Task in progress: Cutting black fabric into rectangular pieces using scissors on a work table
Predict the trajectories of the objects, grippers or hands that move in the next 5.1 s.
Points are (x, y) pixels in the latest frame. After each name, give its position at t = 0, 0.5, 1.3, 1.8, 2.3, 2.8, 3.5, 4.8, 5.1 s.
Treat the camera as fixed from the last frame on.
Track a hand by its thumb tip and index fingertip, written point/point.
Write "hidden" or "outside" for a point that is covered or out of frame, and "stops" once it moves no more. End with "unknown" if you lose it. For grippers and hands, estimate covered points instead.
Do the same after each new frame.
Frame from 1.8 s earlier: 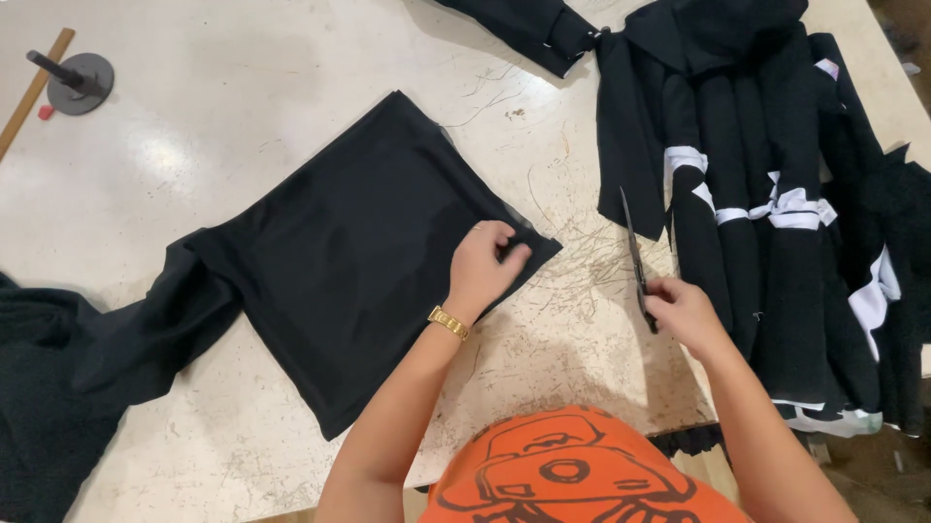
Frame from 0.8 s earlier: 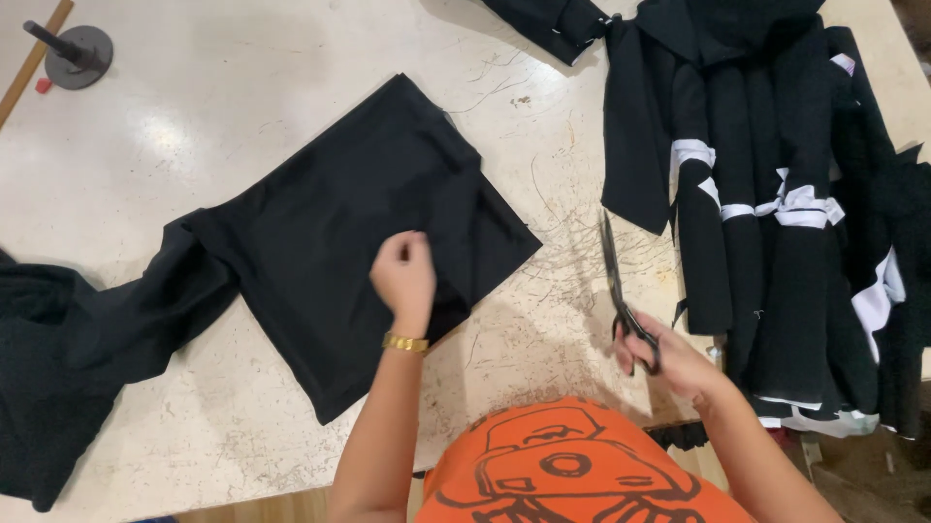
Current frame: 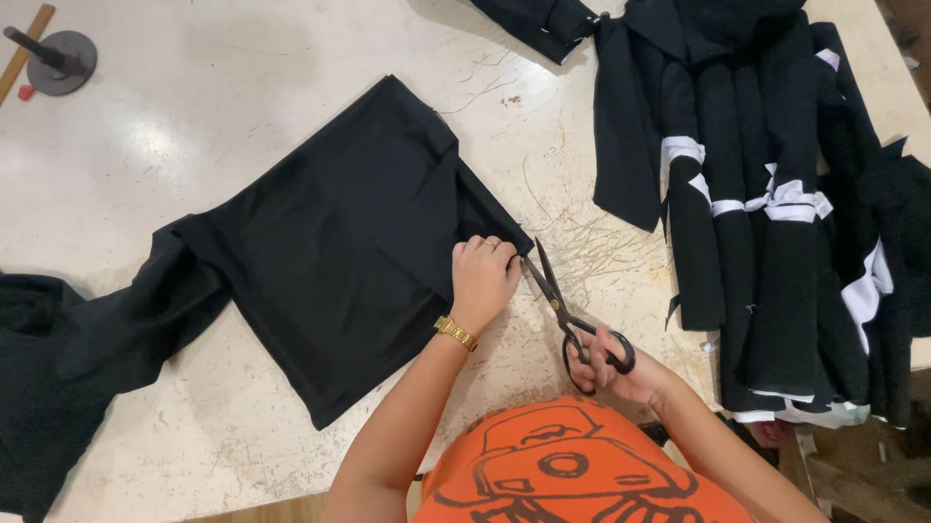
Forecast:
black tailor scissors: (560, 311) (552, 286) (558, 287) (556, 300) (548, 291) (570, 311) (631, 293) (629, 289) (650, 302)
folded black fabric: (364, 244) (362, 246) (361, 247) (360, 250) (361, 251) (360, 252) (387, 255) (405, 204) (399, 209)
left hand: (516, 260)/(511, 258) (487, 226)/(433, 187) (487, 236)/(436, 187) (505, 245)/(500, 243) (496, 245)/(496, 242) (497, 245)/(488, 235) (482, 309)/(466, 247) (476, 246)/(462, 207) (513, 245)/(480, 210)
right hand: (598, 323)/(572, 354) (603, 291)/(562, 325) (609, 286)/(572, 323) (604, 305)/(571, 340) (595, 289)/(558, 330) (625, 318)/(587, 351) (691, 310)/(637, 333) (684, 308)/(634, 330) (706, 327)/(649, 343)

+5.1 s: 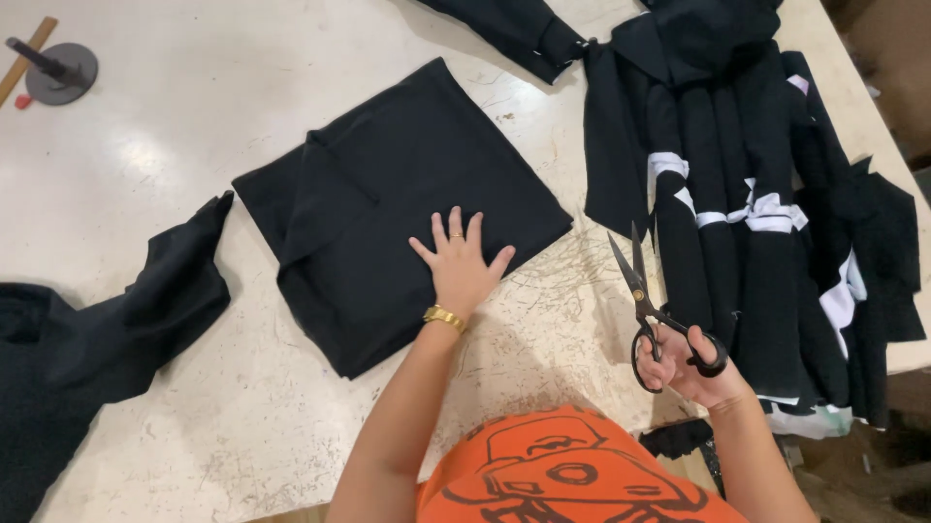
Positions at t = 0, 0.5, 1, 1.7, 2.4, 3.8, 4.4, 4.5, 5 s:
black tailor scissors: (643, 305) (623, 314) (609, 320) (568, 328) (550, 317) (537, 303) (524, 269) (526, 271) (520, 244)
folded black fabric: (400, 215) (384, 196) (386, 193) (385, 194) (386, 192) (382, 194) stops
left hand: (511, 251)/(479, 217) (527, 286)/(516, 235) (433, 231)/(432, 231) (498, 268)/(495, 262) (497, 272)/(495, 254) (503, 250)/(484, 208) (508, 262)/(476, 207) (509, 265)/(476, 207) (509, 271)/(477, 208)
right hand: (697, 328)/(643, 346) (668, 334)/(625, 354) (652, 338)/(614, 360) (613, 333)/(581, 366) (590, 330)/(556, 358) (558, 324)/(542, 342) (554, 274)/(528, 304) (543, 288)/(531, 307) (542, 250)/(521, 279)

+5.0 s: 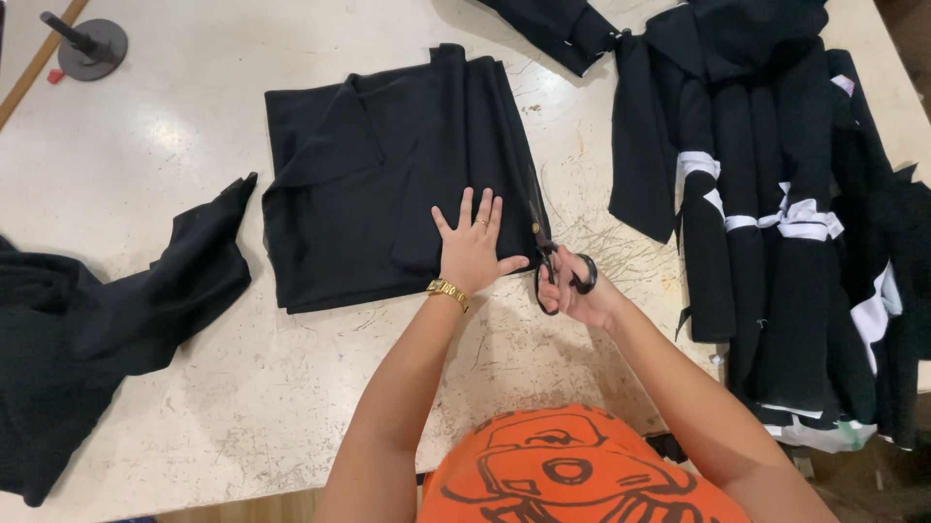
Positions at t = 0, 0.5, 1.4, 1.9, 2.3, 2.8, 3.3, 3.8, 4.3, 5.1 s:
black tailor scissors: (541, 238) (536, 216) (529, 181) (522, 165) (520, 148) (516, 148) (507, 120) (506, 117) (505, 96) (572, 80)
right hand: (563, 246)/(541, 274) (559, 217)/(538, 250) (552, 174)/(532, 213) (547, 159)/(528, 197) (532, 152)/(528, 179) (546, 137)/(525, 180) (537, 111)/(513, 153) (531, 106)/(510, 147) (514, 100)/(513, 127) (563, 95)/(569, 126)

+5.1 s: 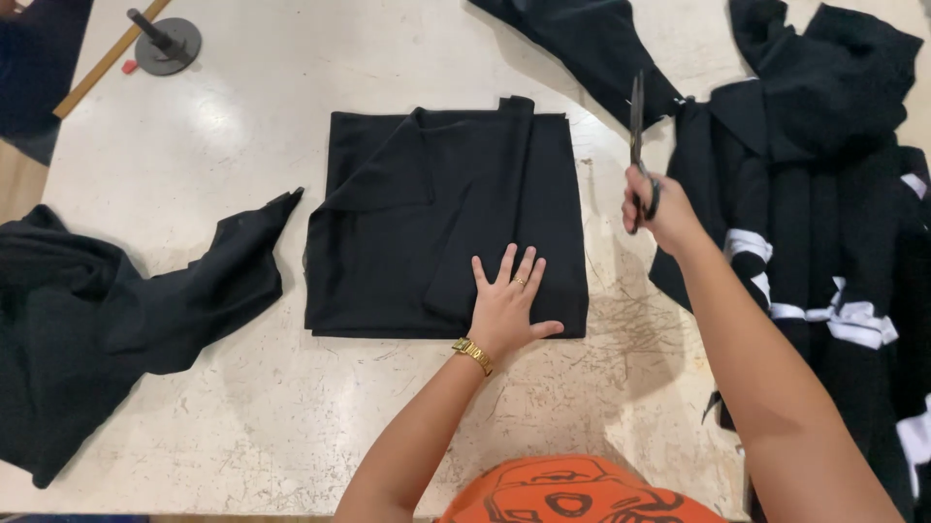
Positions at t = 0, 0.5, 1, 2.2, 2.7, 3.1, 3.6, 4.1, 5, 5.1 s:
black tailor scissors: (637, 150) (656, 297) (664, 340) (651, 343) (633, 389) (627, 436) (615, 435) (603, 395) (609, 373) (607, 371)
folded black fabric: (447, 224) (462, 239) (445, 257) (429, 268) (434, 269) (432, 285) (440, 271) stops
left hand: (563, 330)/(541, 261) (487, 280)/(488, 239) (497, 258)/(462, 238) (542, 271)/(528, 259) (352, 303)/(310, 292) (546, 392)/(537, 331) (557, 342)/(562, 320) (561, 338)/(555, 328) (577, 328)/(550, 263) (577, 328)/(550, 262)
right hand: (626, 163)/(627, 193) (644, 334)/(653, 339) (644, 373)/(655, 375) (638, 380)/(648, 382) (650, 418)/(636, 435) (658, 468)/(623, 489) (645, 463)/(606, 476) (638, 417)/(595, 435) (639, 394)/(618, 413) (635, 392)/(617, 412)

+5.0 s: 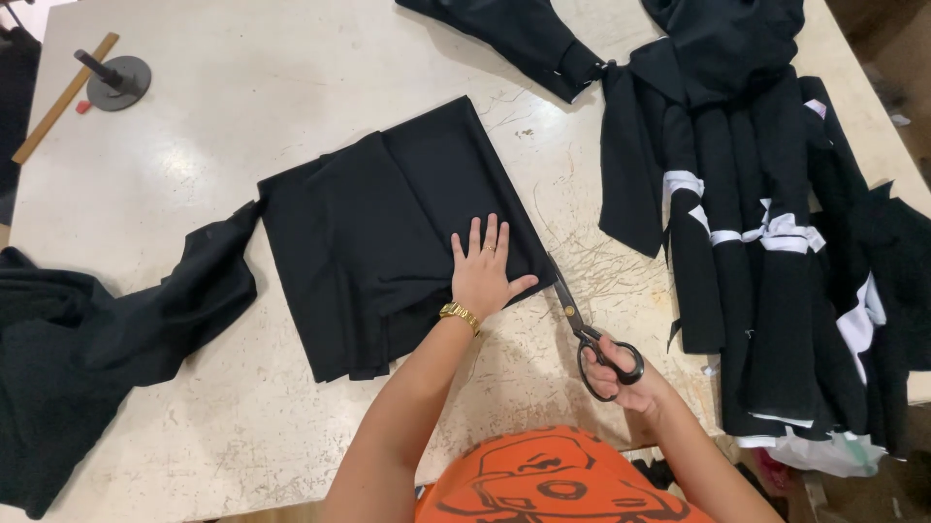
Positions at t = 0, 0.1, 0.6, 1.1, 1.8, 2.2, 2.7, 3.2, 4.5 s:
black tailor scissors: (576, 321) (574, 319) (578, 311) (570, 294) (553, 269) (554, 262) (544, 241) (542, 240) (531, 249)
folded black fabric: (403, 241) (403, 241) (405, 241) (406, 241) (402, 239) (404, 239) (399, 242) (399, 242) (402, 262)
right hand: (605, 335)/(590, 357) (602, 333)/(589, 356) (615, 313)/(590, 347) (592, 307)/(587, 330) (571, 278)/(568, 301) (586, 257)/(566, 298) (571, 233)/(550, 273) (560, 240)/(552, 270) (560, 245)/(537, 280)

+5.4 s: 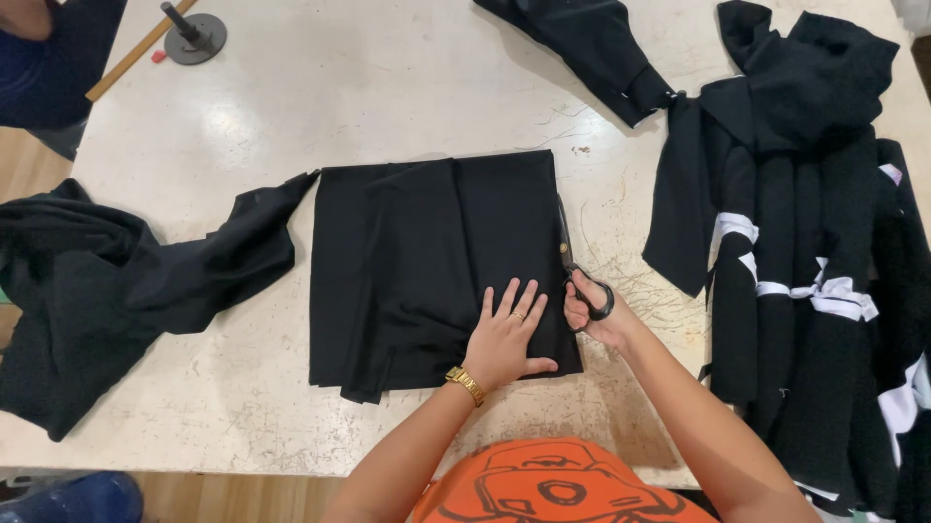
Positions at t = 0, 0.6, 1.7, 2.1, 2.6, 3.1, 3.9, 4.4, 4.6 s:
black tailor scissors: (567, 259) (564, 232) (560, 209) (558, 197) (564, 208) (581, 192) (642, 324) stops
left hand: (557, 371)/(545, 296) (556, 371)/(543, 297) (556, 369)/(542, 296) (556, 369)/(542, 296) (555, 370)/(541, 296) (555, 368)/(541, 297) (577, 307)/(556, 307) (554, 298)/(545, 308) (555, 300)/(547, 310)
right hand: (575, 269)/(569, 290) (590, 227)/(563, 262) (571, 211)/(560, 235) (582, 187)/(562, 222) (587, 202)/(566, 237) (594, 192)/(581, 222) (638, 341)/(642, 362) stops

